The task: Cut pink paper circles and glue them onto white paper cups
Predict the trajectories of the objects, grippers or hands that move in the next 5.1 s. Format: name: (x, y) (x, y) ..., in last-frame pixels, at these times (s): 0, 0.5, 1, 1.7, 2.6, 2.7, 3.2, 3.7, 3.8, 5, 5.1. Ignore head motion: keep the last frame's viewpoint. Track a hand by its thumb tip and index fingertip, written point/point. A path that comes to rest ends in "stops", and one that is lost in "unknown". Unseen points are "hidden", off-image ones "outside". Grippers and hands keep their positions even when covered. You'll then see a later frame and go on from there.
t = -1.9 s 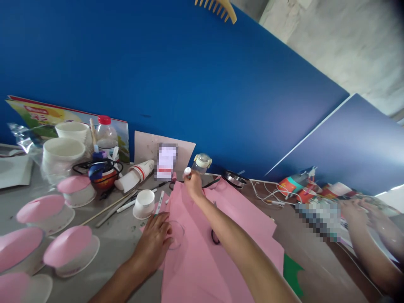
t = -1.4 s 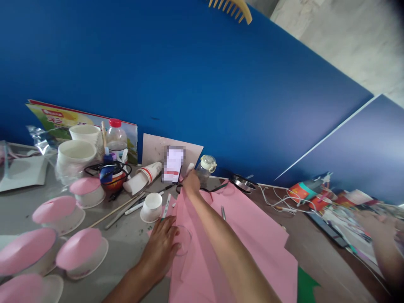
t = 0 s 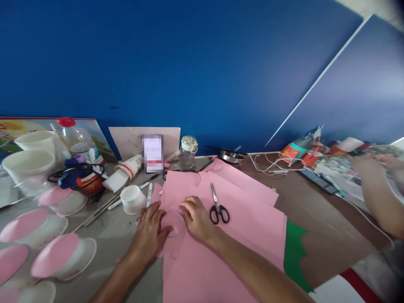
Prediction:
pink paper circle: (173, 223) (171, 217) (173, 213) (171, 212) stops
left hand: (167, 223)/(166, 214) (166, 218)/(165, 217) (171, 217)/(166, 220) (171, 215)/(168, 217) (172, 217)/(169, 217) (170, 216)/(168, 217) (166, 217)/(166, 217) (169, 218)/(168, 219) (168, 217)/(167, 219) (173, 219)/(168, 216) (174, 219)/(168, 216)
right hand: (185, 210)/(179, 208) (181, 211)/(178, 202) (184, 209)/(182, 198) (185, 210)/(184, 215) (185, 211)/(183, 217) (184, 212)/(184, 217) (179, 212)/(181, 216) (181, 212)/(179, 215) (182, 211)/(179, 214) (181, 216)/(176, 221) (180, 216)/(178, 220)

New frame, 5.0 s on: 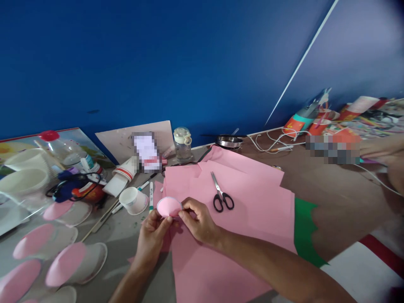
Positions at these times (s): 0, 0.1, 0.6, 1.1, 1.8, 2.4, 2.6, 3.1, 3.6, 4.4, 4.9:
pink paper circle: (169, 206) (169, 206) (170, 205) (170, 206) (169, 205) (169, 206) (170, 207) (172, 208) (176, 212) (178, 213) (173, 209)
left hand: (173, 215)/(170, 213) (174, 216)/(170, 213) (174, 214)/(169, 211) (174, 215)/(172, 213) (174, 214)/(174, 212) (174, 215)/(175, 214) (177, 215)/(177, 216) (175, 216)/(176, 214) (177, 217)/(176, 222) (177, 219)/(176, 225) (169, 211)/(167, 221)
right hand: (180, 211)/(177, 216) (180, 211)/(178, 216) (176, 214)/(179, 215) (173, 214)/(177, 217) (172, 216)/(177, 214) (179, 210)/(177, 208) (175, 218)/(177, 209) (177, 215)/(177, 209) (182, 206)/(179, 196) (181, 207)/(179, 196) (179, 210)/(179, 197)

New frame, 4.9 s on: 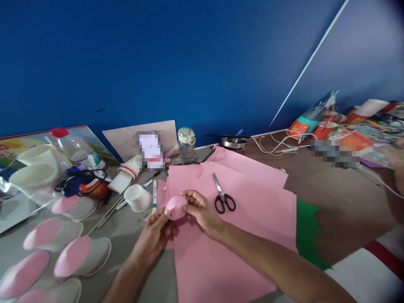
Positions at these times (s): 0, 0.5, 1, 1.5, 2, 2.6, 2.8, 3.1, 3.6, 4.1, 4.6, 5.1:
pink paper circle: (176, 207) (176, 210) (165, 206) (163, 208) (159, 205) (102, 190) (100, 192) (107, 191) (110, 191) (112, 191) (111, 195) (112, 190)
left hand: (173, 209)/(170, 218) (174, 212)/(167, 221) (159, 208)/(160, 220) (156, 208)/(158, 220) (153, 205)/(155, 203) (121, 201)/(107, 191) (138, 199)/(108, 190) (142, 200)/(113, 189) (141, 201)/(117, 188) (141, 202)/(119, 188) (98, 208)/(106, 198) (142, 202)/(120, 189)
right hand: (182, 208)/(182, 195) (185, 200)/(182, 195) (178, 227)/(171, 193) (177, 231)/(161, 190) (172, 185)/(170, 184) (164, 187)/(156, 187) (163, 189)/(155, 188) (163, 195)/(155, 193) (161, 195)/(158, 197) (156, 204)/(148, 204) (162, 190)/(153, 185) (170, 171)/(166, 164)

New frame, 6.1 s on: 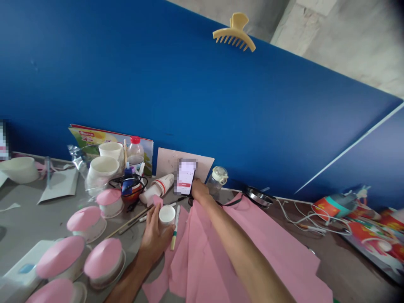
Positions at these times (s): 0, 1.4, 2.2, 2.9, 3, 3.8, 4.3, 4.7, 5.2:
pink and white glue stick: hidden (201, 180) (187, 197) (170, 195) (169, 195) (175, 194) (175, 198) (173, 200) (168, 201)
left hand: (170, 222)/(162, 202) (170, 222)/(165, 204) (171, 223)/(166, 207) (172, 225)/(169, 208) (172, 224)/(170, 209) (171, 224)/(170, 209) stops
right hand: (192, 186)/(192, 183) (205, 186)/(205, 178) (183, 200)/(184, 195) (164, 201)/(167, 199) (164, 202)/(166, 199) (173, 199)/(174, 199) (171, 206)/(176, 203) (167, 207)/(170, 204) (163, 207)/(166, 206)

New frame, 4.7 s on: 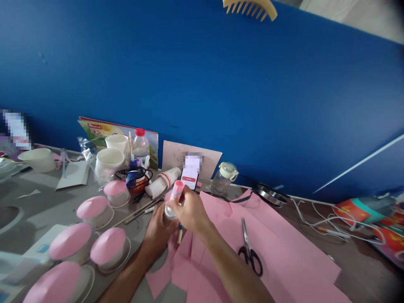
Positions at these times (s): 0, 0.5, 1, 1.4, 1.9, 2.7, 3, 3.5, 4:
pink and white glue stick: (175, 194) (171, 195) (173, 206) (180, 194) (171, 201) (176, 194) (181, 192) (179, 194) (172, 201)
right hand: (169, 200)/(173, 198) (166, 201)/(169, 199) (177, 213)/(177, 211) (176, 200)/(175, 195) (167, 206)/(167, 202) (171, 198)/(171, 194) (178, 196)/(180, 195) (173, 199)/(176, 199) (167, 208)/(170, 207)

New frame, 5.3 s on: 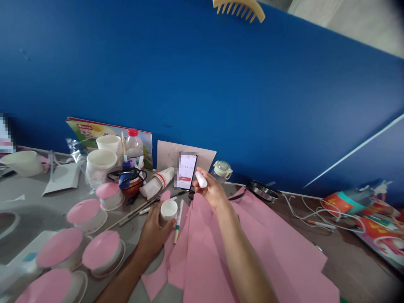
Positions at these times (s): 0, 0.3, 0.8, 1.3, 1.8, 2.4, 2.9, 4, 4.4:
pink paper circle: (165, 196) (165, 196) (166, 196) (166, 195) (166, 196) (164, 195) (151, 192) (172, 204) (171, 206)
left hand: (171, 217)/(168, 203) (171, 217)/(168, 203) (171, 217)/(167, 203) (171, 217)/(168, 203) (171, 216)/(168, 203) (172, 217)/(168, 202) (135, 204)/(145, 198) (146, 206)/(151, 200) (149, 206)/(155, 202)
right hand: (202, 172)/(197, 169) (202, 179)/(197, 178) (198, 181)/(198, 181) (198, 183)/(199, 186) (197, 183)/(198, 186) (202, 183)/(205, 178) (189, 183)/(184, 182) (177, 196)/(176, 192) (175, 198)/(175, 195)

